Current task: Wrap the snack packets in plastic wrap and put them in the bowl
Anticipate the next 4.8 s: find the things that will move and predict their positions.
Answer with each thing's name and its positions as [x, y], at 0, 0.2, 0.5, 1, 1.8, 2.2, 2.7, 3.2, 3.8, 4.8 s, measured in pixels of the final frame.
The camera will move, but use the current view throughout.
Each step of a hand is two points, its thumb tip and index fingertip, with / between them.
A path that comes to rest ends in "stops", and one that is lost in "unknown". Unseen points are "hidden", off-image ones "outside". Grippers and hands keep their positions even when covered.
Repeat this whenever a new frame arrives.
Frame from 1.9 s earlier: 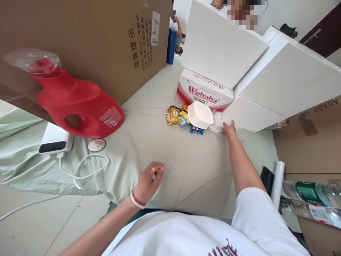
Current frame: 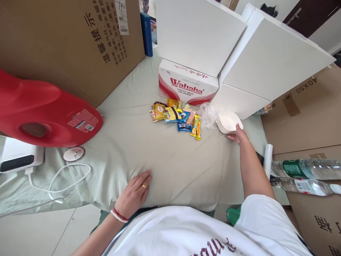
white bowl: [229, 122] [232, 125] [232, 125] [232, 125] [232, 125] [232, 125] [232, 125] [232, 125] [235, 125] [221, 118]
clear plastic wrap sheet: [209, 114] [209, 114] [205, 115] [219, 128] [183, 165] [175, 162] stops
clear plastic wrap sheet: hidden hidden hidden hidden [213, 135] [213, 135] [209, 126] [211, 120] [212, 115] hidden
left hand: [145, 184]/[154, 177] [145, 186]/[154, 177] [146, 186]/[154, 179] [147, 185]/[153, 181] [167, 158]/[169, 166] [147, 155]/[143, 155] [158, 172]/[159, 161] stops

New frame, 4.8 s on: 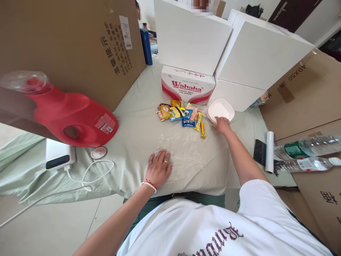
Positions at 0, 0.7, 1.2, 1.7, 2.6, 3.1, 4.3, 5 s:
yellow snack packet: [165, 110] [163, 108] [206, 161] [210, 156] [203, 154] [193, 162] stops
left hand: [170, 163]/[171, 154] [172, 164]/[172, 153] [176, 167]/[175, 154] [181, 167]/[180, 153] [176, 168]/[176, 153] [169, 193]/[174, 174] [169, 180]/[174, 174] [173, 149]/[168, 140]
right hand: [213, 124]/[215, 118] [169, 110]/[166, 106] [212, 164]/[210, 160] [218, 158]/[215, 155] [206, 159]/[202, 149] [206, 189]/[202, 183] [199, 186]/[197, 170] [191, 144]/[191, 135]

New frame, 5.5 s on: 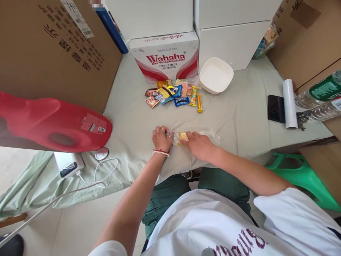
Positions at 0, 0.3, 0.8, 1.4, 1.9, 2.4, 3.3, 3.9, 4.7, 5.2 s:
white bowl: [216, 75] [216, 75] [216, 75] [216, 75] [216, 75] [216, 75] [230, 81] [233, 87] stops
yellow snack packet: [184, 137] [185, 136] [192, 137] [177, 137] [201, 97] [212, 80] [234, 88] stops
clear plastic wrap sheet: [192, 137] [191, 136] [196, 137] [177, 137] [201, 98] [212, 81] [234, 88] stops
clear plastic wrap sheet: hidden hidden hidden hidden hidden hidden [207, 81] [207, 84] [185, 143] [162, 165]
clear plastic wrap sheet: hidden hidden hidden hidden hidden hidden hidden hidden [213, 122] [204, 77]
left hand: [171, 132]/[169, 134] [175, 133]/[174, 134] [190, 146]/[191, 133] [184, 157]/[186, 146] [168, 160]/[171, 151] [167, 161]/[170, 150] [167, 160]/[170, 151] [167, 160]/[169, 152] [187, 135]/[186, 137] [162, 156]/[160, 161]
right hand: [188, 144]/[182, 142] [189, 146]/[181, 141] [208, 139]/[209, 133] [178, 136]/[177, 134] [205, 98]/[202, 88] [209, 74]/[214, 72] [234, 94]/[229, 92] [208, 102]/[207, 103] [208, 144]/[204, 140] [208, 90]/[207, 85]

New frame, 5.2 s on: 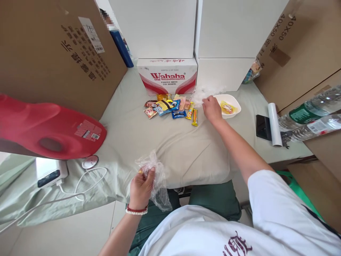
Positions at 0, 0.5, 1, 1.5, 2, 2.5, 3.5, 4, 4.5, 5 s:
white bowl: [228, 106] [229, 106] [217, 102] stops
yellow snack packet: [228, 108] [228, 108] [217, 103] stops
clear plastic wrap sheet: [228, 108] [228, 108] [217, 103] stops
clear plastic wrap sheet: [155, 178] [157, 169] [159, 161] [182, 161] [188, 157] [190, 149] [195, 147] [195, 145] [193, 147] [189, 148]
right hand: [204, 107]/[203, 103] [228, 120]/[226, 121] [210, 117]/[210, 109] [187, 147]/[190, 148] [196, 148]/[196, 145] [211, 147]/[213, 150] [222, 141]/[222, 141] [217, 132]/[219, 131] [220, 166]/[217, 166] [201, 145]/[196, 146]

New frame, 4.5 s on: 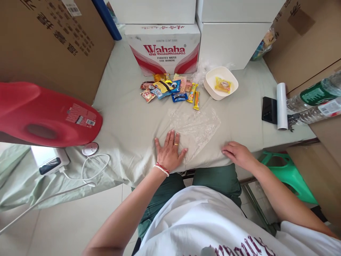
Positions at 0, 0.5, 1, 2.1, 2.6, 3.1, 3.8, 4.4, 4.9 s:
light blue snack packet: [160, 93] [160, 93] [160, 93] [160, 93] [158, 90] [180, 113] [189, 134] [192, 132] [192, 132]
clear plastic wrap sheet: [195, 132] [191, 133] [199, 138] [191, 134] [191, 134] [191, 134] [191, 134] [189, 133] [186, 126]
left hand: [185, 148]/[180, 133] [188, 150]/[178, 133] [183, 150]/[177, 132] [178, 136]/[177, 124] [180, 139]/[175, 124] [181, 139]/[175, 124] [181, 139]/[173, 123] [164, 142]/[173, 136] [166, 135]/[168, 137]
right hand: [223, 150]/[219, 150] [204, 129]/[198, 131] [236, 153]/[228, 153] [190, 132]/[187, 127] [163, 97]/[160, 96] [187, 112]/[182, 110] [192, 137]/[183, 129] [204, 142]/[199, 142] [203, 122]/[199, 119]

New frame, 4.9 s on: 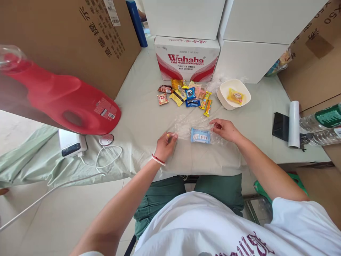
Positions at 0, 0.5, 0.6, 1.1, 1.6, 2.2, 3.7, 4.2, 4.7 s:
light blue snack packet: [201, 136] [201, 136] [201, 136] [193, 135] [203, 136] [203, 138] [230, 97] [232, 97] [235, 96]
clear plastic wrap sheet: [196, 131] [195, 131] [196, 131] [194, 135] [207, 138] [206, 140] [230, 97] [232, 97] [235, 96]
clear plastic wrap sheet: [215, 85] [215, 85] [215, 85] [215, 85] [215, 85] [215, 85] [215, 85] [214, 79] [216, 117]
left hand: [176, 137]/[177, 139] [177, 136]/[175, 129] [181, 136]/[178, 131] [179, 133]/[176, 131] [200, 141]/[204, 139] [197, 146]/[204, 141] [171, 158]/[177, 148] [170, 158]/[176, 148] [173, 155]/[175, 152]
right hand: [212, 129]/[209, 125] [196, 121]/[194, 111] [197, 119]/[195, 113] [199, 143]/[192, 141] [204, 157]/[197, 153] [215, 143]/[214, 143] [231, 88]/[230, 87] [217, 59]/[215, 65] [233, 119]/[232, 125]

